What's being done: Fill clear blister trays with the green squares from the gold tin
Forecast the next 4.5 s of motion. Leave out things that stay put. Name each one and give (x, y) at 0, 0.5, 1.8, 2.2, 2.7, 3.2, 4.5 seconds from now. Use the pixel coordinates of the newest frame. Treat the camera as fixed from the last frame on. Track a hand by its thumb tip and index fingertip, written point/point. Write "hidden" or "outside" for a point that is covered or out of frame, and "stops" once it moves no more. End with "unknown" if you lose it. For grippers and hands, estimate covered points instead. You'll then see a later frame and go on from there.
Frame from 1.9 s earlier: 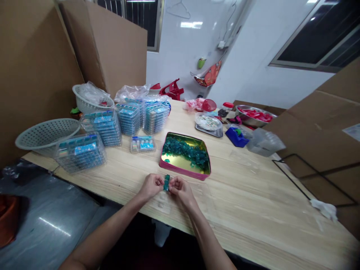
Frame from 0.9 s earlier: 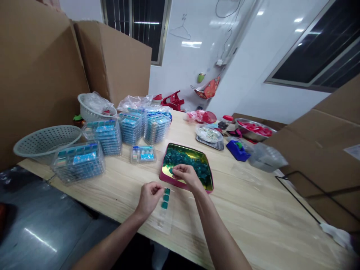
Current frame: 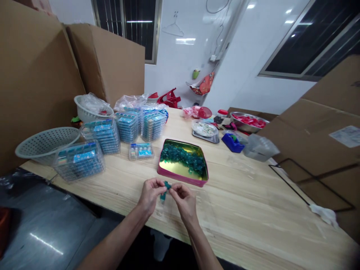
clear blister tray: (160, 204) (160, 204) (160, 204) (160, 204) (160, 204) (160, 204) (142, 149)
green square: (168, 187) (166, 195) (161, 196) (160, 198) (160, 198) (160, 198) hidden
green square: hidden hidden (191, 169) (180, 171) (160, 206) (160, 208) hidden
left hand: (167, 189)/(165, 187) (164, 194)/(162, 191) (159, 199)/(163, 201) (159, 185)/(161, 183) (157, 204)/(159, 205) (160, 213)/(160, 212) (130, 148)/(132, 151)
right hand: (170, 188)/(172, 189) (168, 196)/(171, 194) (193, 171)/(188, 170) (180, 173)/(180, 173) (163, 206)/(163, 207) (165, 207)/(161, 212) (151, 145)/(151, 144)

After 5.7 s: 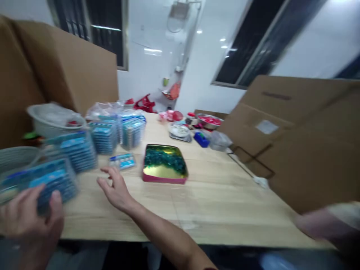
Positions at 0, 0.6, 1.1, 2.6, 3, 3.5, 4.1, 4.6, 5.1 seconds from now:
clear blister tray: hidden (183, 201) (157, 209) (154, 210) stops
green square: hidden hidden hidden hidden (167, 172) (161, 182) (154, 189) (155, 189) (154, 192)
left hand: (66, 192)/(54, 179) (198, 238)/(200, 217) (169, 240)/(166, 219) (161, 205)/(163, 203) (160, 209)/(162, 207) (159, 184)/(159, 179) (153, 189)/(153, 185) (151, 190)/(154, 189) (153, 192)/(154, 191)
right hand: (100, 179)/(100, 169) (247, 193)/(245, 187) (190, 203)/(183, 199) (178, 174)/(174, 172) (168, 170)/(167, 169) (162, 183)/(162, 181) (154, 186)/(157, 189) (156, 187)/(151, 190) (175, 170)/(170, 168)

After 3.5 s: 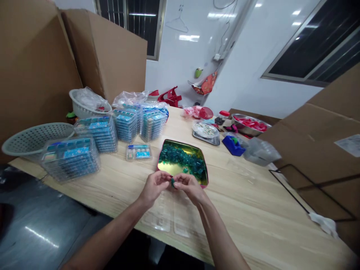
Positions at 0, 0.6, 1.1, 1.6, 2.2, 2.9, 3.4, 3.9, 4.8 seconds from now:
green square: (173, 182) (164, 187) stops
green square: hidden hidden hidden (186, 171) (168, 184) (164, 196) (160, 193) stops
green square: hidden hidden hidden hidden hidden hidden hidden (189, 173) (166, 193)
left hand: (170, 184)/(170, 178) (162, 186)/(163, 182) (160, 187)/(164, 186) (162, 189)/(164, 188) (170, 187)/(169, 181) (161, 193)/(163, 197) (161, 185)/(162, 191) (164, 188)/(165, 192) (162, 195)/(163, 196)
right hand: (174, 184)/(174, 181) (164, 184)/(167, 188) (166, 185)/(160, 186) (190, 172)/(185, 168) (169, 189)/(172, 184) (185, 179)/(180, 179) (192, 174)/(188, 173) (188, 175)/(187, 173) (167, 197)/(169, 195)

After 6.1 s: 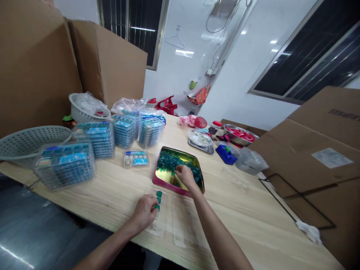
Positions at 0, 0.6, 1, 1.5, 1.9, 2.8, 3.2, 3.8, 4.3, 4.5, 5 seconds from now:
green square: (175, 172) (163, 197) (156, 217) (157, 214) stops
green square: hidden hidden hidden hidden hidden hidden hidden (168, 167) (161, 198) (160, 205) (162, 206)
left hand: (154, 209)/(159, 210) (162, 195)/(161, 193) (154, 213)/(156, 213) (155, 213)/(158, 214) (152, 214)/(158, 214) (154, 214)/(158, 214) (154, 215)/(159, 216) (155, 214)/(159, 212) (163, 197)/(162, 197) (162, 203)/(160, 202) (162, 210)/(160, 208)
right hand: (177, 172)/(175, 171) (164, 197)/(166, 193) (159, 216)/(160, 216) (161, 214)/(159, 216) (160, 217)/(159, 215) (161, 214)/(161, 213) (171, 189)/(168, 190) (171, 170)/(167, 168) (164, 199)/(161, 201) (163, 203)/(163, 203) (160, 210)/(165, 207)

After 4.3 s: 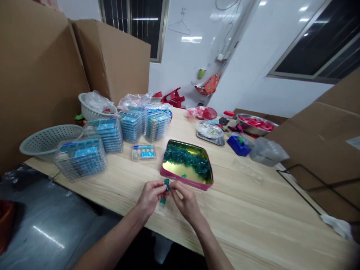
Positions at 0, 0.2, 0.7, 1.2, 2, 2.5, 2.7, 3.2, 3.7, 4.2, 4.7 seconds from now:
clear blister tray: (160, 200) (160, 200) (160, 200) (160, 200) (160, 200) (152, 200) (150, 204) (141, 201) (142, 148) (144, 152) (117, 146)
blister pack with blue stationery: (144, 153) (144, 153) (144, 153) (144, 153) (144, 153) (144, 153) (144, 153) (144, 153) (144, 153) (144, 155) (119, 151)
green square: (166, 181) (166, 181) (166, 181) (166, 181) (166, 181) (159, 187) (156, 188) (149, 191) (151, 144) (142, 142) (129, 139)
green square: (165, 188) (165, 188) (165, 188) (165, 188) (165, 188) (157, 192) (154, 194) (143, 195) (146, 145) (136, 143) (122, 140)
green square: (165, 195) (165, 195) (165, 195) (165, 195) (165, 195) (155, 199) (153, 201) (140, 200) (143, 147) (133, 145) (120, 142)
green square: (163, 201) (163, 201) (163, 201) (163, 201) (163, 201) (152, 206) (149, 208) (133, 203) (137, 148) (125, 146) (108, 143)
green square: (168, 187) (167, 194) (169, 194) (167, 201) (161, 209) hidden hidden hidden (133, 149) (121, 148) (103, 146)
left hand: (169, 186)/(169, 186) (169, 192)/(167, 192) (169, 198)/(167, 196) (166, 201)/(164, 198) (160, 203)/(164, 205) (151, 238)/(156, 218) (145, 227)/(152, 218) (131, 210)/(137, 201) (130, 149)/(131, 146) (132, 151)/(134, 152) (97, 149)/(91, 139)
right hand: (171, 188)/(168, 190) (170, 192)/(170, 192) (167, 198)/(173, 196) (170, 203)/(171, 198) (169, 206)/(164, 207) (162, 195)/(158, 187) (155, 198)/(153, 189) (154, 212)/(154, 187) (152, 144)/(154, 143) (154, 147)/(153, 146) (132, 138)/(136, 139)

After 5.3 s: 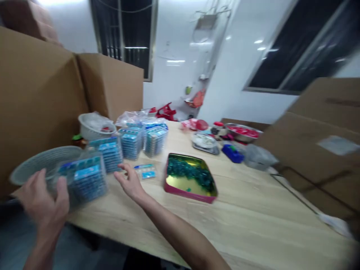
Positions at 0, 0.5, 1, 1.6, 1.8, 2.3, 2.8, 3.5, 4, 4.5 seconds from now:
clear blister tray: hidden (200, 222) (176, 230) (174, 232) stops
green square: hidden hidden (186, 181) (176, 201) (175, 205) stops
green square: hidden hidden hidden hidden hidden (191, 182) (182, 201) (174, 214) stops
left hand: (74, 177)/(58, 166) (221, 268)/(217, 235) (180, 215)/(181, 216) (175, 200)/(174, 201) (172, 204)/(174, 206) (171, 202)/(173, 207) (167, 204)/(172, 207) (171, 215)/(174, 217) (169, 216)/(173, 213) (171, 209)/(174, 209)
right hand: (117, 172)/(119, 166) (195, 176)/(190, 172) (188, 182)/(185, 181) (178, 202)/(178, 201) (178, 206)/(177, 207) (193, 184)/(189, 182) (185, 201)/(184, 200) (182, 204)/(179, 207) (187, 184)/(185, 182) (191, 185)/(190, 184)

